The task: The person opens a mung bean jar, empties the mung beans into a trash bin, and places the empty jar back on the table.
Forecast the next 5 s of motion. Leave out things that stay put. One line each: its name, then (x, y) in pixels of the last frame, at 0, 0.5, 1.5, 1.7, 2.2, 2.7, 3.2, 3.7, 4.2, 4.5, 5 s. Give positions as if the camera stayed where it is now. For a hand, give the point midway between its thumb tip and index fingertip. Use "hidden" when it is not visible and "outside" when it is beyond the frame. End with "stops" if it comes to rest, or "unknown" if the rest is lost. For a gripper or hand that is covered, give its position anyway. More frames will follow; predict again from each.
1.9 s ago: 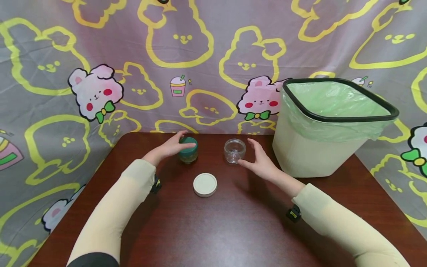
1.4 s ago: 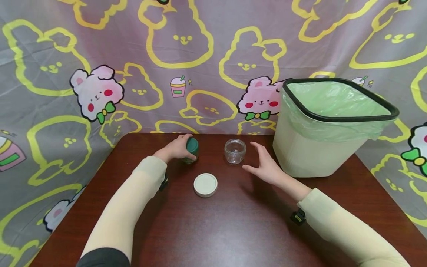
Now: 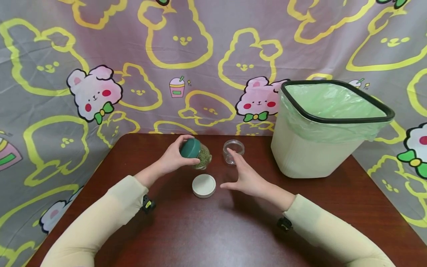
clear jar of mung beans: (201, 156) (214, 160) (232, 167) (232, 169) (232, 170) (233, 170) (232, 172) (231, 167) (231, 169) stops
dark green jar lid: (191, 149) (203, 153) (220, 160) (220, 162) (220, 163) (222, 164) (221, 166) (220, 160) (220, 162) stops
left hand: (196, 149) (209, 153) (226, 160) (226, 163) (223, 162) (227, 164) (225, 165) (224, 160) (222, 159) (221, 162) (223, 164)

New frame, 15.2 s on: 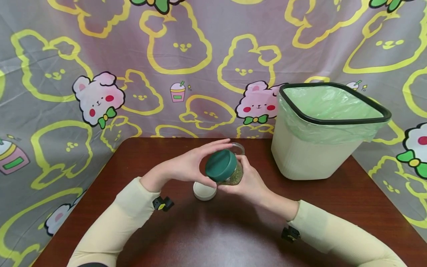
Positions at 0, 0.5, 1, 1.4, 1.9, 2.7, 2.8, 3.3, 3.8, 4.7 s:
dark green jar lid: (221, 165) (220, 165) (222, 164) (221, 166) (220, 167) (220, 165) (220, 164) (213, 155) (198, 156) (182, 166)
left hand: (225, 167) (228, 166) (228, 165) (225, 168) (225, 171) (227, 165) (227, 164) (220, 155) (204, 155) (185, 165)

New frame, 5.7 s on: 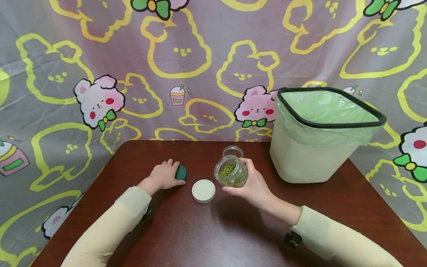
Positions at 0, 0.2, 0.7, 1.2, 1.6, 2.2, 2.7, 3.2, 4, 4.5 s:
clear jar of mung beans: hidden (231, 173) (233, 172) (239, 166) (255, 159) (281, 141) (301, 121) (326, 98) (357, 75) (367, 67)
left hand: (181, 173) (181, 173) (180, 174) (182, 171) (189, 165) (206, 154) (223, 142) (245, 129) (292, 120) (316, 128)

